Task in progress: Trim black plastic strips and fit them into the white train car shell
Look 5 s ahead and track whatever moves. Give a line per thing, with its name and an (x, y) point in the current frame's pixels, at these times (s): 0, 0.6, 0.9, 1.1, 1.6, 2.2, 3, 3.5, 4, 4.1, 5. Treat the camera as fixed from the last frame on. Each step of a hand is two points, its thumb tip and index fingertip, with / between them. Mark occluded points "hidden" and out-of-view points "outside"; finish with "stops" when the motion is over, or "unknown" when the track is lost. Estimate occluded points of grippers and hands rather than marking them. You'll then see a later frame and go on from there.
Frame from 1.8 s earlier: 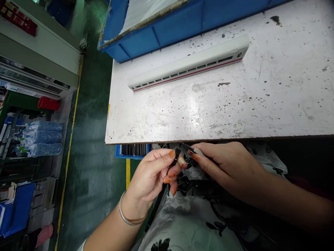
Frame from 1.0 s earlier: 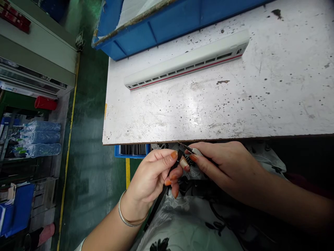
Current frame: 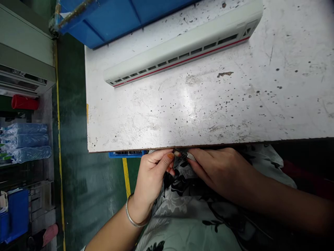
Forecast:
black plastic strip: (165, 181) (165, 178) (165, 179) (163, 181) (158, 208) (161, 219) (166, 182) (167, 178) (167, 179) (167, 179) (160, 185)
metal craft knife: (190, 156) (190, 156) (190, 156) (194, 155) (194, 158) (205, 178) (190, 155) stops
left hand: (173, 151)/(179, 158) (173, 151)/(180, 157) (173, 151)/(180, 157) (172, 151)/(179, 158) (171, 159)/(175, 182) (177, 167)/(174, 196) (174, 152)/(176, 168) (174, 153)/(179, 161) (174, 152)/(179, 162) (174, 152)/(179, 163) (173, 151)/(181, 159)
right hand: (192, 160)/(192, 163) (203, 163)/(196, 167) (200, 162)/(196, 167) (196, 158)/(197, 165) (191, 161)/(186, 165) (195, 177)/(185, 175) (189, 157)/(195, 166) (190, 158)/(197, 166) (190, 158)/(195, 163) (190, 158)/(193, 162) (190, 157)/(191, 161)

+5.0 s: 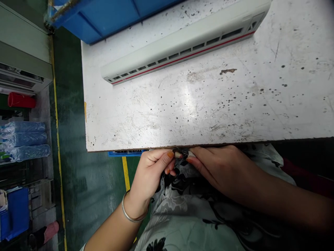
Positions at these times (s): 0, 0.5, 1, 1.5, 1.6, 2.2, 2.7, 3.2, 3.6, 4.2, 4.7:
black plastic strip: (161, 185) (154, 206) (158, 214) (163, 208) (169, 200) (161, 189) (161, 182) stops
metal craft knife: (190, 154) (192, 161) (191, 165) (202, 174) (203, 168) (193, 157) (190, 155) stops
left hand: (174, 150)/(182, 159) (169, 158)/(182, 172) (173, 163)/(183, 182) (182, 170)/(178, 198) (185, 172)/(186, 190) (179, 154)/(179, 167) (177, 152)/(171, 170) (175, 152)/(179, 163) (175, 152)/(174, 166) (174, 151)/(168, 170) (173, 151)/(169, 170)
right hand: (191, 157)/(192, 161) (191, 164)/(195, 173) (191, 170)/(189, 174) (188, 174)/(185, 173) (189, 170)/(187, 171) (191, 159)/(198, 169) (189, 160)/(194, 167) stops

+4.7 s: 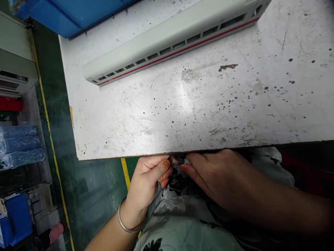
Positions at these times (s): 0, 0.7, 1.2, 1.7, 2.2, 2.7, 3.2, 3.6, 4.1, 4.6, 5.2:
black plastic strip: (158, 192) (158, 192) (158, 193) (151, 220) outside hidden hidden hidden hidden hidden hidden
metal craft knife: (186, 161) (186, 161) (186, 161) (190, 165) outside hidden hidden hidden hidden hidden hidden
left hand: (171, 158)/(167, 178) (172, 159)/(167, 177) (172, 159)/(168, 177) (165, 174)/(177, 186) outside unknown
right hand: (185, 167)/(193, 174) (185, 167)/(191, 172) (186, 167)/(195, 176) (181, 176)/(189, 180) outside unknown

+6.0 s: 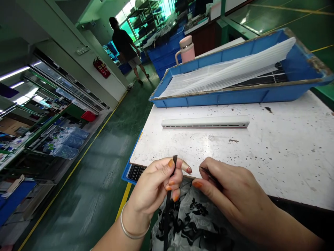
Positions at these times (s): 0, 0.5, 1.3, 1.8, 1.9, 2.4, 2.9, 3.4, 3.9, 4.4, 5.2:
black plastic strip: (168, 201) (176, 199) (190, 181) (193, 181) (193, 181) (195, 180) (179, 199) (191, 174) (193, 174) (188, 195) (201, 189)
metal craft knife: (213, 180) (207, 183) (203, 180) hidden hidden hidden (218, 175) (220, 176) (220, 182) (215, 186) (211, 190)
left hand: (175, 161)/(188, 171) (192, 183)/(196, 194) (197, 186)/(205, 192) (202, 186)/(197, 202) (202, 185)/(197, 202) (201, 182)/(198, 196) (193, 177)/(201, 187) (192, 178)/(196, 179) (194, 179)/(198, 180) (197, 182)/(202, 186) (199, 184)/(200, 197)
right hand: (194, 178)/(210, 189) (192, 184)/(209, 194) (194, 185)/(208, 192) (196, 186)/(212, 195) (196, 184)/(211, 193) (197, 191)/(214, 196) (222, 177)/(202, 159) (210, 175)/(201, 171) (206, 178)/(199, 177) (219, 191)/(210, 190) (206, 188)/(212, 205)

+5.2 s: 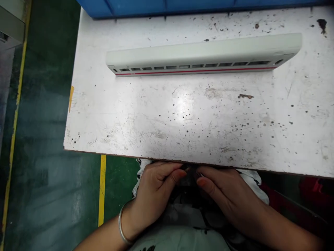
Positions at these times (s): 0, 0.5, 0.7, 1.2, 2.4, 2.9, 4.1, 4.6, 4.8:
black plastic strip: (187, 174) (190, 187) (191, 189) (192, 191) (192, 190) (186, 174) (178, 177) stops
metal craft knife: (201, 175) (198, 174) (199, 173) (201, 175) (198, 173) (194, 172) stops
left hand: (185, 169)/(185, 184) (184, 168)/(187, 181) (183, 168)/(188, 181) (182, 169)/(183, 184) (180, 169)/(188, 180) (180, 168)/(189, 170) (178, 167)/(181, 173) (180, 167)/(185, 170) (180, 167)/(186, 170)
right hand: (196, 175)/(201, 192) (192, 175)/(206, 193) (193, 175)/(208, 194) (195, 178)/(209, 198) (192, 174)/(207, 194) (191, 172)/(193, 188) (196, 176)/(198, 190) (195, 174)/(195, 189) unknown

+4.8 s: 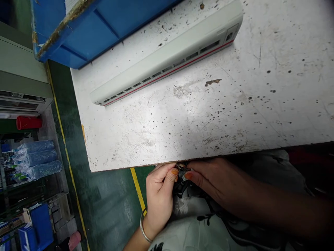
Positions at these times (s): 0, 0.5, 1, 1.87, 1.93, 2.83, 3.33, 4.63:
left hand: (176, 167)/(184, 168) (175, 167)/(184, 168) (175, 166)/(184, 167) (175, 166)/(182, 176) (175, 166)/(184, 174) (175, 167)/(184, 175) (175, 167)/(184, 176) (174, 167)/(181, 179)

